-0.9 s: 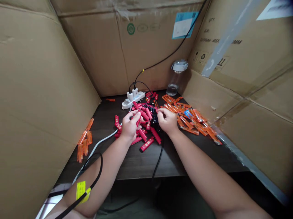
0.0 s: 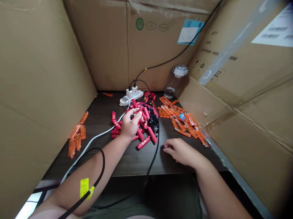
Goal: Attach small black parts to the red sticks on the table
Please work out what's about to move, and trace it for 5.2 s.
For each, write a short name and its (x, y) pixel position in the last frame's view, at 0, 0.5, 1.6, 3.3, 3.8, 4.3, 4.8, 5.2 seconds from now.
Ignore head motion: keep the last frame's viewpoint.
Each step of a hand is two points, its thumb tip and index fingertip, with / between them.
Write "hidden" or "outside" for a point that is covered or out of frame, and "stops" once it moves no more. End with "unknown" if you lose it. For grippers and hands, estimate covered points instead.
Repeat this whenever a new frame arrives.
red stick with gold lettering: (136, 116) (137, 116) (144, 117) hidden hidden hidden hidden hidden
red stick with gold lettering: hidden hidden hidden hidden (142, 119) (146, 112) (145, 115) (146, 118)
left hand: (142, 111)/(141, 110) (143, 113)/(143, 111) (148, 117)/(149, 114) (143, 120)/(149, 117) (133, 110)/(149, 107) (148, 115)/(146, 110) (149, 118)/(149, 112) (150, 119)/(151, 115)
right hand: (164, 149)/(167, 152) (157, 125)/(156, 125) (149, 117)/(148, 117) (153, 111)/(154, 112) (142, 122)/(142, 119) (149, 115)/(147, 112) (149, 115)/(147, 118) (149, 117)/(148, 122)

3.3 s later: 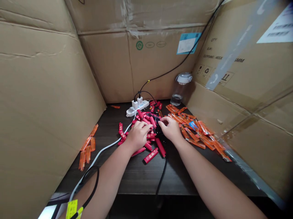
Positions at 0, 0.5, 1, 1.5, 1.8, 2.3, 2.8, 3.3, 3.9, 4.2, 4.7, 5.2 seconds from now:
red stick with gold lettering: hidden (147, 130) (150, 122) (149, 125) (151, 128) (151, 130) (146, 131) (149, 133) (151, 132) (148, 134) stops
left hand: (148, 130)/(154, 127) (137, 121)/(153, 117) (152, 125)/(150, 120) (154, 129)/(153, 122) (155, 130)/(156, 125) (156, 131)/(156, 125) (151, 127)/(151, 123) (155, 131)/(154, 134) (156, 132)/(155, 135) (152, 135)/(148, 139) (151, 135)/(145, 142) (149, 134)/(146, 139)
right hand: (159, 121)/(160, 122) (147, 133)/(147, 129) (152, 126)/(152, 123) (153, 126)/(151, 128) (154, 127)/(153, 132) (159, 123)/(161, 130) (157, 121)/(157, 126) (156, 131)/(150, 131) (157, 131)/(151, 132) (155, 134)/(148, 135) (155, 135)/(148, 136) (153, 136)/(146, 134)

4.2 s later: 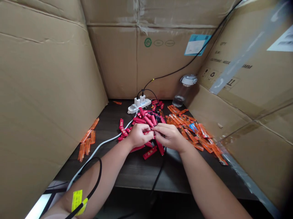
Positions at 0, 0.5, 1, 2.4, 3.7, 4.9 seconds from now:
red stick with gold lettering: (149, 132) (148, 133) (148, 132) (147, 126) (151, 130) hidden
left hand: (153, 133)/(148, 137) (152, 133)/(146, 139) (150, 132)/(146, 137) (149, 119)/(151, 124) (154, 124)/(159, 124) (127, 119)/(133, 114)
right hand: (156, 132)/(149, 132) (157, 133)/(149, 133) (154, 134)/(147, 131) (152, 126)/(151, 125) (155, 127)/(158, 128) (159, 122)/(157, 122)

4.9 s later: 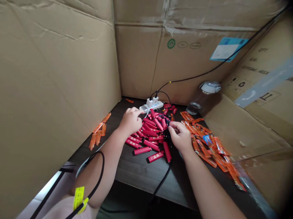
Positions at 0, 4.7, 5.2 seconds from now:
left hand: (137, 118)/(145, 113) (128, 125)/(120, 133) (125, 125)/(116, 129)
right hand: (170, 126)/(168, 126) (185, 119)/(191, 127) (186, 119)/(190, 127)

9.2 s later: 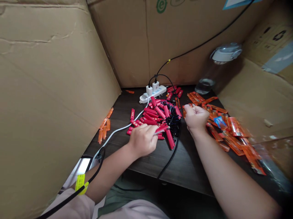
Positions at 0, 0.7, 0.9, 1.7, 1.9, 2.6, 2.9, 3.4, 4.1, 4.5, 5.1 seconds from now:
red stick with gold lettering: (160, 130) (146, 109) (145, 115) (143, 118) (145, 119) (150, 121) (149, 121) (151, 124) (153, 120) (157, 118) (156, 118)
small black part: hidden hidden hidden hidden hidden hidden hidden hidden (167, 94) (166, 115) (165, 117)
left hand: (156, 134)/(157, 132) (149, 111)/(153, 112) (150, 114)/(150, 115) (147, 115)/(148, 115) (148, 117)/(149, 116) (149, 120)/(152, 117) (149, 120)/(152, 116) (150, 123)/(155, 119) (156, 121)/(158, 117) (162, 119)/(163, 118) (165, 118)/(162, 124)
right hand: (185, 106)/(192, 115) (184, 106)/(191, 117) (183, 107)/(191, 118) (166, 112)/(164, 111) (165, 112)/(163, 111) (164, 109)/(164, 111) (166, 111)/(166, 113) (162, 101)/(163, 102) (166, 92)/(167, 95) (169, 113)/(168, 112) (166, 119)/(165, 114)

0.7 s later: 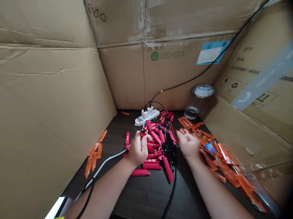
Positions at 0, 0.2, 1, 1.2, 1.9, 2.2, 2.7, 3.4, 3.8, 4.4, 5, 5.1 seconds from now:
red stick with gold lettering: (143, 136) (143, 142) (140, 145) (142, 147) (147, 148) (147, 148) (148, 152) (150, 148) (154, 145) (153, 145) (157, 147) (157, 147)
small black part: hidden hidden hidden hidden hidden hidden hidden (163, 121) (164, 144) (163, 146) (167, 144) (168, 143)
left hand: (146, 138)/(150, 139) (147, 141)/(148, 142) (145, 142)/(145, 142) (145, 144)/(146, 144) (147, 148)/(149, 144) (146, 147)/(149, 144) (148, 151)/(152, 147) (154, 149)/(155, 145) (159, 148)/(160, 146) (162, 147)/(160, 152) (163, 148)/(163, 151) (164, 149)/(165, 150)
right hand: (178, 132)/(186, 143) (177, 133)/(186, 144) (161, 137)/(160, 136) (160, 137)/(159, 135) (159, 134)/(159, 136) (161, 136)/(161, 138) (157, 125)/(158, 126) (162, 120)/(162, 122) (166, 141)/(165, 141) (164, 148)/(163, 142) (169, 143)/(171, 138) (170, 142)/(172, 138)

